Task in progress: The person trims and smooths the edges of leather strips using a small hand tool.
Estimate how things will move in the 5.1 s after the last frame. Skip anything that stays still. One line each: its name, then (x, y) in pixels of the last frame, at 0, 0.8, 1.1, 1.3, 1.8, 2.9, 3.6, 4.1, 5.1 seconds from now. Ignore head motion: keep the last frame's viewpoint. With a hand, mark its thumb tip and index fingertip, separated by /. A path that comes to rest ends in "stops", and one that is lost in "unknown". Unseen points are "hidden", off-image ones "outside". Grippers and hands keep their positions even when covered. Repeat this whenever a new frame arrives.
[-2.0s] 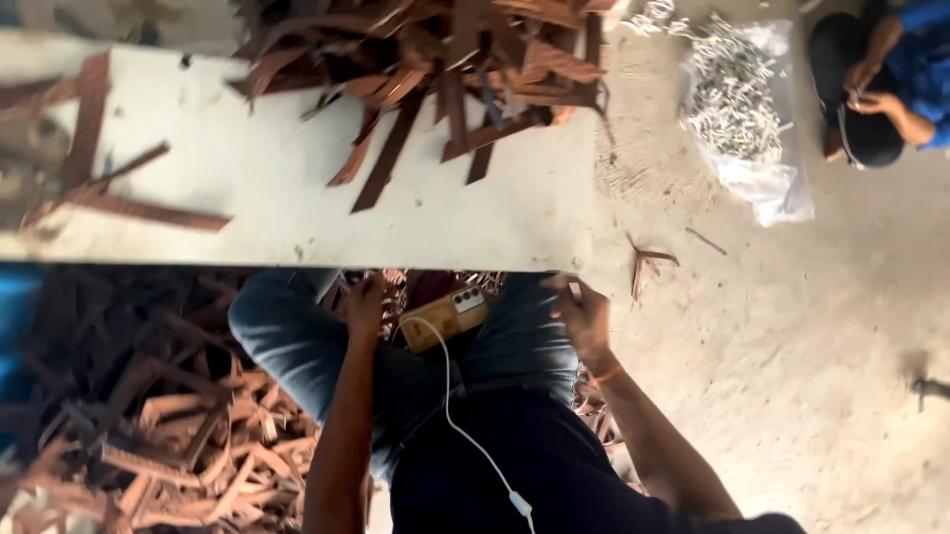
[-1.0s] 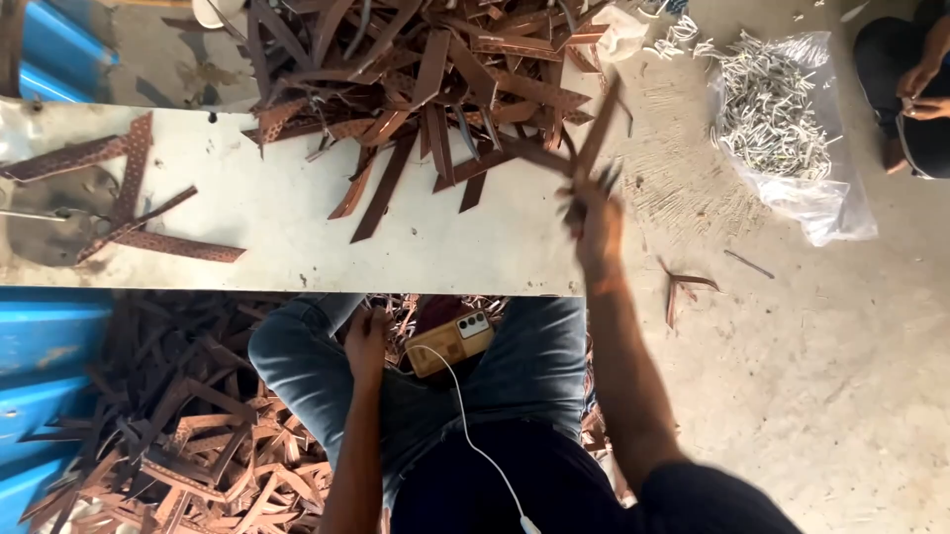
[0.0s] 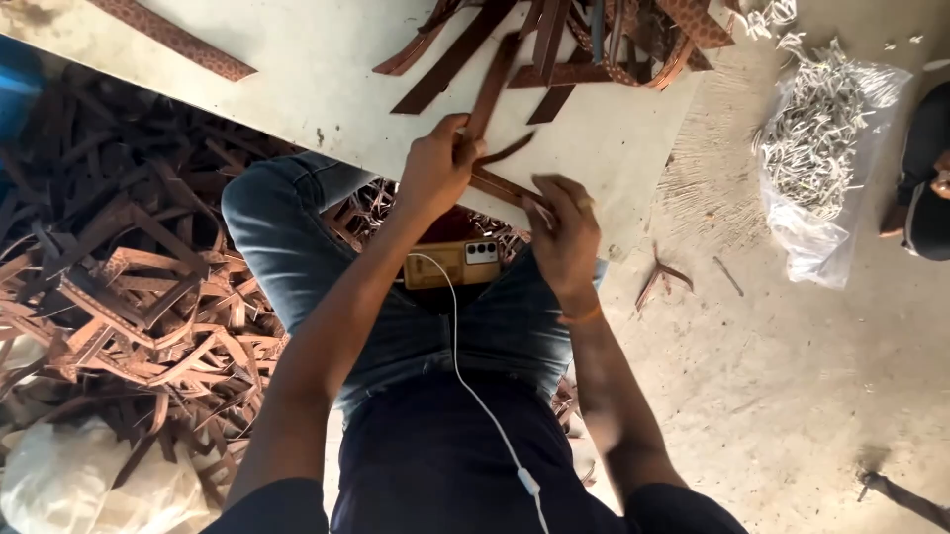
red-handled thread snips: (543, 212) (511, 196) (500, 190) (501, 187) (509, 193) (510, 186) (495, 180) (490, 172) (486, 172)
thin leather strip: (509, 150) (466, 163) (450, 168) (440, 171) hidden (454, 177) (441, 175) stops
left hand: (481, 143)/(469, 122) (471, 184)/(462, 154) (468, 172)/(467, 161) (461, 162)/(461, 162) stops
right hand: (527, 197)/(535, 178) (481, 180)/(486, 173) (494, 188)/(497, 164) (497, 184)/(501, 168) (491, 193)/(504, 168) (501, 183)/(502, 167) (501, 184)/(496, 168) (497, 174)/(491, 160) (491, 178)/(487, 162)

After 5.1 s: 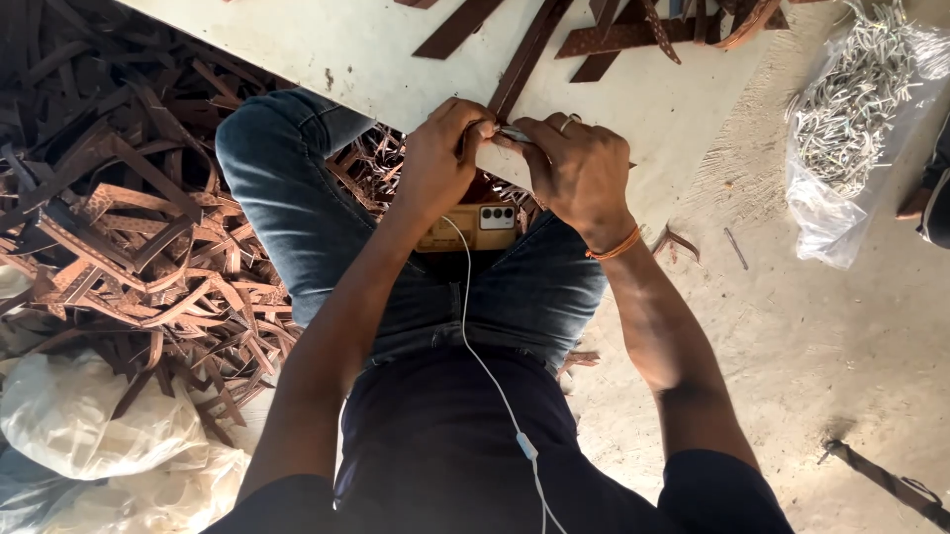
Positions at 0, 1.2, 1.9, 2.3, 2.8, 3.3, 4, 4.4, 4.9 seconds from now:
thin leather strip: (463, 139) (444, 128) (456, 133) (465, 139) (454, 136) (445, 129) (451, 135) (441, 127) (454, 146)
left hand: (483, 125)/(484, 123) (464, 112)/(468, 121) (467, 119)/(471, 123) (471, 128)/(473, 124) (465, 118)/(469, 122) (464, 111)/(470, 120) (466, 114)/(474, 120) (459, 107)/(468, 118) (465, 128)/(466, 120)

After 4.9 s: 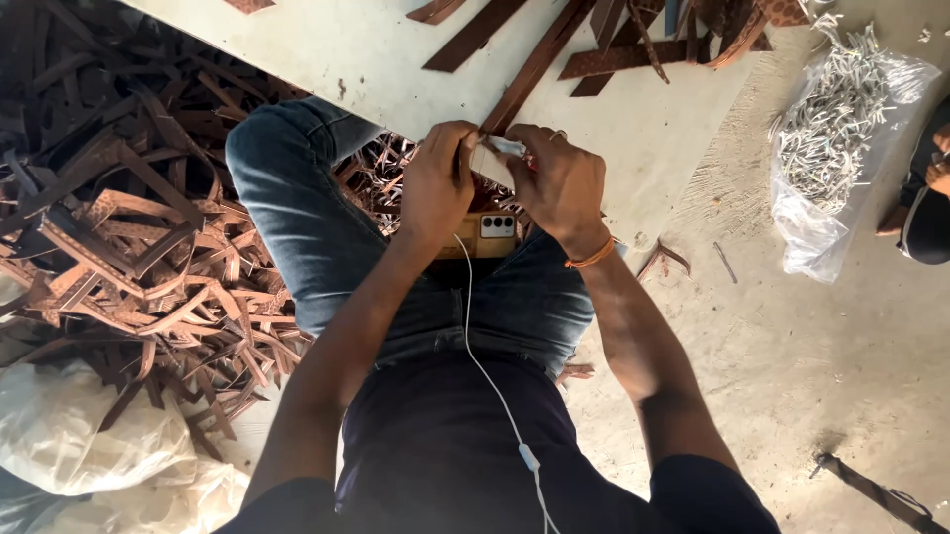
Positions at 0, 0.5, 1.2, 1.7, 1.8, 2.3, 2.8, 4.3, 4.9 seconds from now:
red-handled thread snips: (511, 147) (509, 141) (463, 177) (635, 129) (723, 111) (664, 211) (593, 229) (545, 172) (529, 179)
V-shaped brown leather strap: (497, 120) (500, 119) (442, 124) hidden hidden hidden hidden hidden hidden
V-shaped brown leather strap: (615, 59) (615, 59) (615, 59) (615, 59) (615, 59) (635, 192) (495, 202) (498, 121) (502, 124)
thin leather strip: (459, 156) (454, 132) (310, 190) (338, 163) (335, 156) hidden hidden hidden hidden
thin leather strip: hidden hidden hidden hidden hidden (636, 163) (518, 172) hidden hidden
left hand: (470, 138)/(471, 130) (443, 121)/(456, 126) (334, 176)/(350, 177) (378, 165)/(377, 156) (380, 165)/(382, 165) (402, 190)/(406, 196) (498, 208)/(500, 185) (486, 154)/(489, 134) (490, 149)/(492, 138)
right hand: (511, 154)/(512, 132) (503, 147)/(505, 127) (454, 184)/(455, 146) (619, 105)/(628, 93) (709, 83)/(729, 82) (629, 193)/(634, 189) (561, 216)/(551, 237) (518, 153)/(525, 139) (518, 175)/(524, 150)

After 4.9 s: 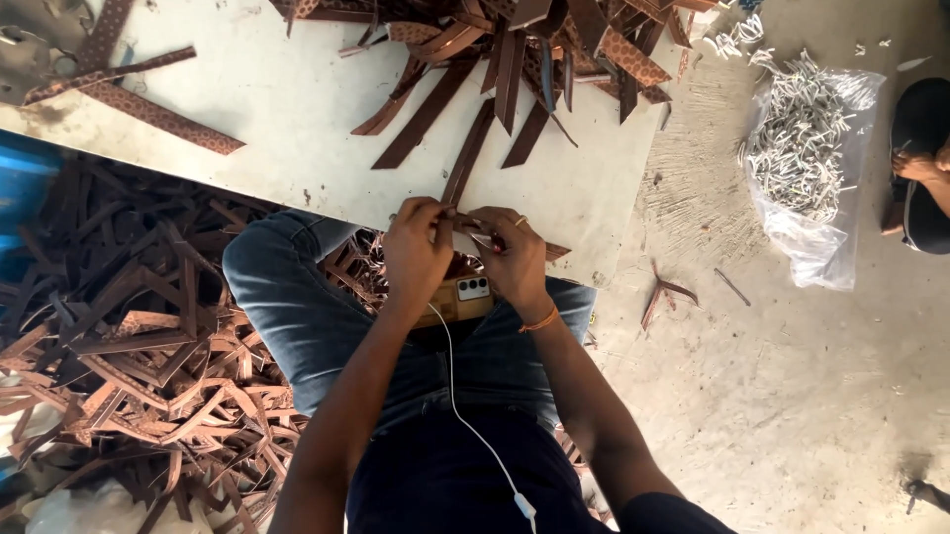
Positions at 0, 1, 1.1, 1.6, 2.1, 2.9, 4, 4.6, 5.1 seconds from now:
red-handled thread snips: (484, 237) (482, 218) (480, 218) (474, 219) (479, 222) (489, 223) (488, 221) (470, 216) (468, 219)
left hand: (449, 218)/(449, 208) (454, 216)/(456, 211) (455, 215)/(455, 210) (457, 213)/(454, 211) (456, 213)/(454, 212) (452, 211)/(453, 208) (450, 214)/(450, 211) (451, 226)/(452, 214) (455, 237)/(453, 215)

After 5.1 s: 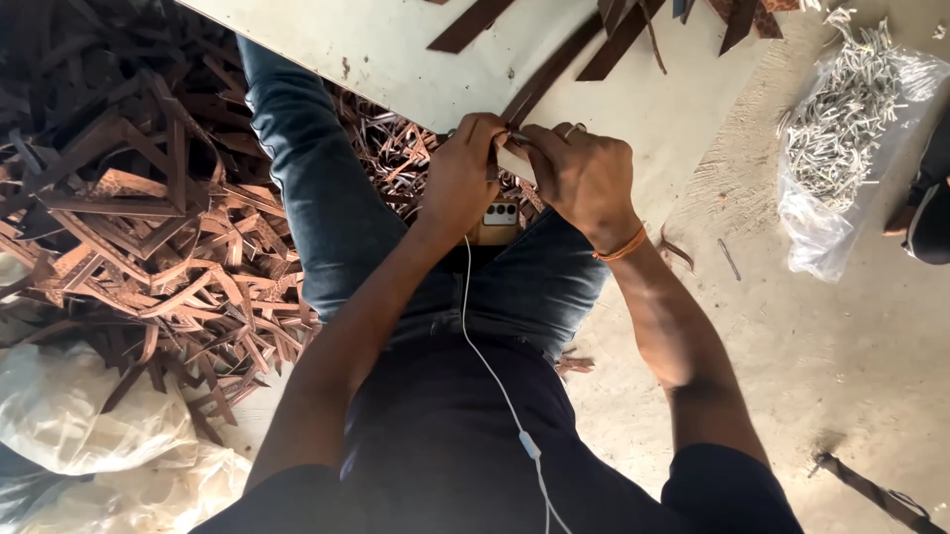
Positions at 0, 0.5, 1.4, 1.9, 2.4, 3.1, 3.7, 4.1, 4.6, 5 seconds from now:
red-handled thread snips: (520, 138) (523, 139) (542, 159) (540, 151) (527, 147) (536, 144) (528, 142) (531, 159) (454, 177) (445, 176)
V-shaped brown leather strap: (515, 114) (514, 115) (518, 119) (515, 117) (516, 125) (518, 119) (509, 126) (501, 121) (409, 107) (394, 108)
thin leather strip: hidden hidden (490, 151) (482, 149) (459, 137) (476, 146) (467, 124) (337, 140) (334, 171) hidden
left hand: (493, 157)/(499, 131) (493, 141)/(497, 131) (496, 139)/(501, 131) (490, 134)/(489, 121) (478, 125)/(484, 129) (487, 135)/(489, 128) (455, 118)/(467, 117) (367, 128)/(380, 117) (356, 165)/(380, 171) (384, 162)/(397, 156)
right hand: (524, 146)/(523, 133) (523, 141)/(525, 130) (525, 154)/(522, 142) (529, 149)/(533, 133) (532, 154)/(531, 145) (525, 145)/(533, 127) (523, 145)/(524, 136) (514, 170)/(532, 133) (438, 179)/(449, 125) (422, 181)/(429, 125)

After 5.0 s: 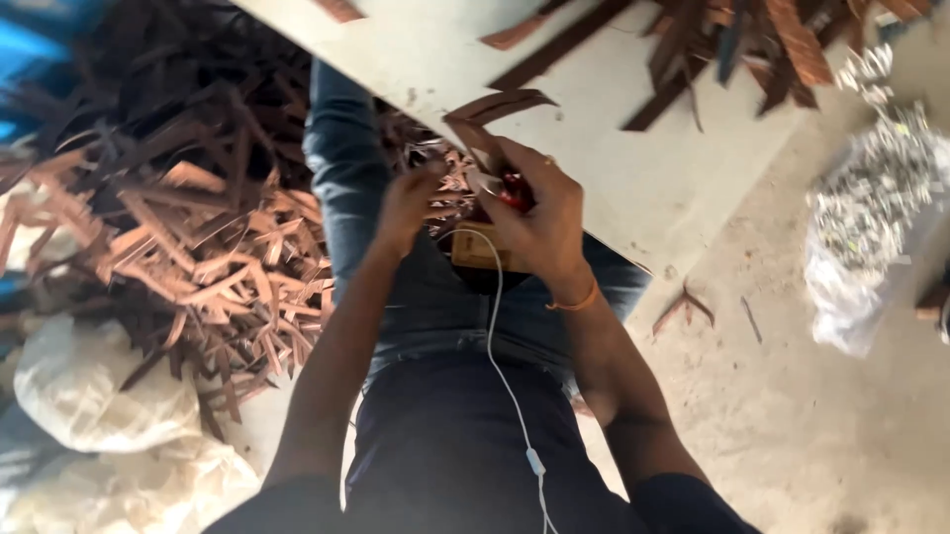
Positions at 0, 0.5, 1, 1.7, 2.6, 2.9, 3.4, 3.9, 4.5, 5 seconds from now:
red-handled thread snips: (502, 187) (364, 209) (627, 231) (640, 193) (621, 201) (636, 185) (630, 185) (630, 180) (639, 196) (671, 179)
V-shaped brown leather strap: (466, 122) (154, 248) hidden hidden hidden hidden hidden hidden hidden hidden
V-shaped brown leather strap with thin tabs: hidden hidden hidden hidden (608, 148) (618, 128) (603, 124) (602, 123) (607, 143) (629, 148)
left hand: (435, 175)/(447, 172) (457, 198)/(463, 190) (461, 203)/(464, 205) unknown
right hand: (480, 188)/(495, 139) (340, 223)/(321, 179) (617, 206)/(609, 196) (624, 176)/(607, 168) (600, 196)/(616, 180) (612, 175)/(630, 160) (603, 174)/(615, 164) (601, 171)/(611, 169) (620, 183)/(632, 173) (656, 169)/(670, 158)

